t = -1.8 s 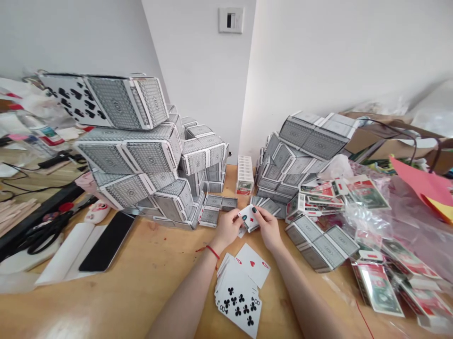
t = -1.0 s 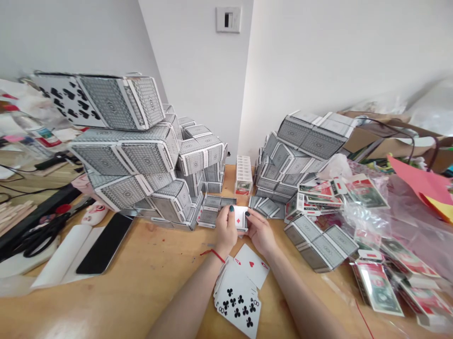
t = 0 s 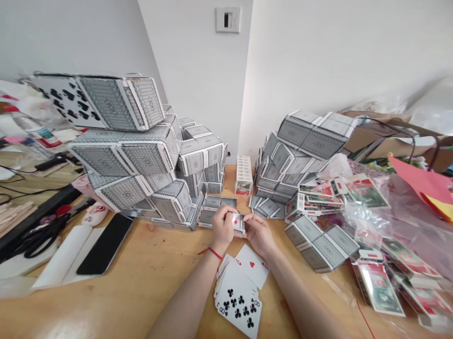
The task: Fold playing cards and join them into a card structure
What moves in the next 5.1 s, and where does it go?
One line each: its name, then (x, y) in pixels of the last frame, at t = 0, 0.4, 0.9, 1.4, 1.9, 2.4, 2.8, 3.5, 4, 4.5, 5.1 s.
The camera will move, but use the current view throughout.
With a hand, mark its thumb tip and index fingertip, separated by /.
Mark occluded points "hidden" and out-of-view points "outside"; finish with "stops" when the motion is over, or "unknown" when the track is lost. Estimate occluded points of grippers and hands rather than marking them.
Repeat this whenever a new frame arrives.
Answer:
folded ace of diamonds card: (238, 222) (240, 229) (243, 224) (243, 225) (242, 220) (247, 219) (244, 214) (245, 217) (244, 217) (246, 212) (251, 217)
left hand: (230, 214)/(237, 217) (234, 220)/(239, 227) (241, 214)/(244, 216) (239, 215)/(244, 215) (238, 211)/(241, 210) (237, 215)/(245, 213) (240, 214)/(239, 203) (239, 213)/(241, 206) (238, 213)/(241, 206) (232, 210)/(235, 203) (250, 227)/(247, 231)
right hand: (247, 221)/(249, 221) (244, 221)/(240, 226) (245, 218)/(241, 223) (245, 222)/(241, 224) (247, 218)/(242, 217) (254, 215)/(248, 213) (248, 215)/(248, 208) (252, 215)/(248, 214) (251, 214)/(244, 213) (257, 208)/(248, 206) (255, 210)/(251, 204)

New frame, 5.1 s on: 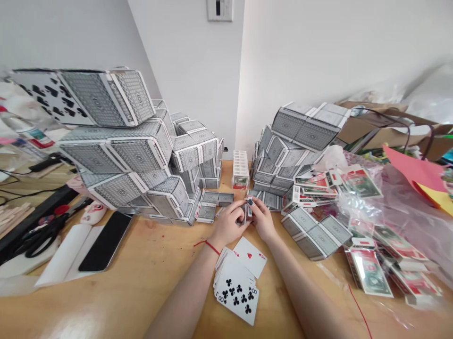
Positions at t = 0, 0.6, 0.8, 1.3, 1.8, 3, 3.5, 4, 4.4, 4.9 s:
left hand: (247, 220)/(243, 224) (241, 222)/(241, 222) (240, 222)/(241, 222) (240, 221)/(240, 223) (238, 222)/(240, 223) (240, 222)/(241, 218) (243, 209)/(240, 202) (243, 217)/(243, 204) (244, 217)/(247, 206) (241, 218)/(246, 217)
right hand: (251, 204)/(248, 198) (246, 209)/(244, 200) (245, 209)/(243, 200) (245, 210)/(243, 202) (247, 209)/(247, 204) (247, 209)/(250, 199) (242, 218)/(249, 197) (242, 222)/(243, 203) (244, 221)/(243, 202) (237, 222)/(241, 203)

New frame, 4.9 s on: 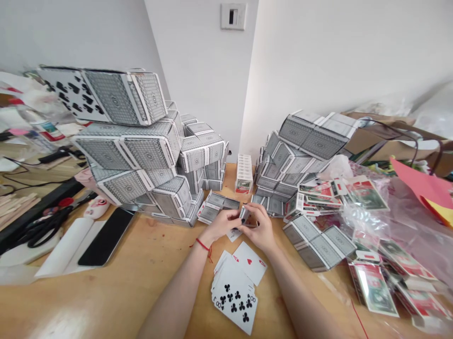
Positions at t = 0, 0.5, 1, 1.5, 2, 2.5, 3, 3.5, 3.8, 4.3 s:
left hand: (243, 223)/(247, 222) (244, 221)/(247, 207) (248, 225)/(247, 204) (247, 225)/(247, 203) (241, 222)/(244, 203) (241, 222)/(246, 204) (237, 220)/(244, 201) (242, 221)/(243, 202) (237, 210)/(239, 208) (241, 212)/(241, 214)
right hand: (239, 226)/(243, 207) (245, 218)/(251, 202) (249, 218)/(250, 202) (257, 218)/(250, 199) (252, 212)/(247, 208) (252, 212)/(246, 213) (246, 218)/(243, 206) (250, 214)/(245, 211) (245, 216)/(242, 212) (243, 218)/(243, 221)

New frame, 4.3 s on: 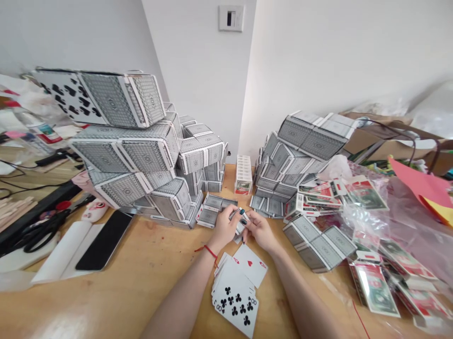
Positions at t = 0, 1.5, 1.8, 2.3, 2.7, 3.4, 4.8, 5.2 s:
folded ace of diamonds card: (241, 220) (245, 218) (248, 215) (248, 216) (249, 215) (234, 207) stops
folded gray-backed playing card: (238, 238) hidden hidden hidden hidden (239, 226) (248, 207) (255, 206)
left hand: (241, 213)/(241, 216) (242, 213)/(238, 223) (248, 218)/(244, 227) (244, 213)/(242, 230) (245, 217)/(242, 231) (229, 206)/(231, 210) stops
right hand: (243, 220)/(243, 222) (250, 218)/(249, 229) (257, 213)/(254, 224) (258, 212)/(252, 222) (258, 212)/(253, 211) (235, 227)/(237, 224) (258, 211)/(259, 203) (260, 210)/(265, 203)

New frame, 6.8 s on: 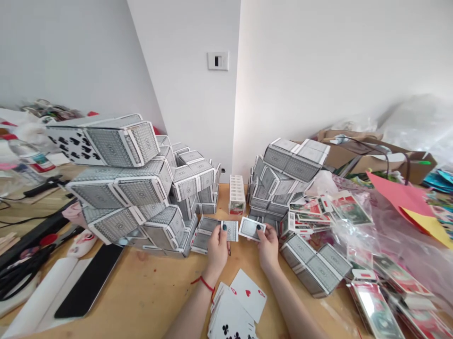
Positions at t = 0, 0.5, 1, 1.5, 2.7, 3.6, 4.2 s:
folded ace of diamonds card: (229, 231) (229, 233) (231, 235) (231, 238) (237, 239) (230, 238) (229, 234)
folded gray-backed playing card: (251, 229) (251, 230) (251, 235) (251, 242) (249, 242) (242, 240) (242, 236)
folded gray-backed playing card: hidden hidden hidden hidden hidden (269, 226) (260, 239)
left hand: (227, 229)/(228, 233) (226, 232)/(228, 235) (228, 235)/(230, 240) (228, 239)/(230, 241) (235, 240)/(233, 237) (229, 239)/(231, 236) (226, 234)/(229, 237)
right hand: (260, 229)/(263, 226) (261, 231)/(265, 229) (260, 234)/(264, 231) (261, 240)/(265, 238) (250, 236)/(251, 238) (265, 231)/(277, 222) (259, 238)/(264, 224)

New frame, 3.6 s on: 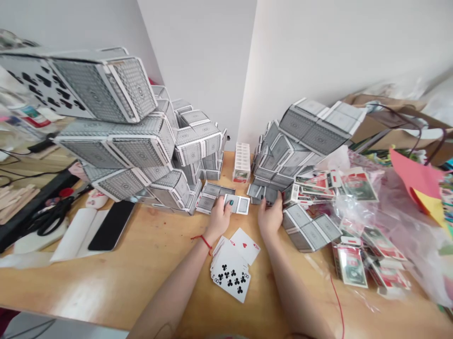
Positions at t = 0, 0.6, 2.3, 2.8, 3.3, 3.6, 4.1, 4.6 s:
folded gray-backed playing card: (270, 196) (259, 206) hidden (262, 205) (256, 205) stops
right hand: (265, 199)/(278, 192) (258, 205)/(265, 193) (342, 172)/(351, 179) (268, 201)/(268, 193) (260, 203)/(259, 199) stops

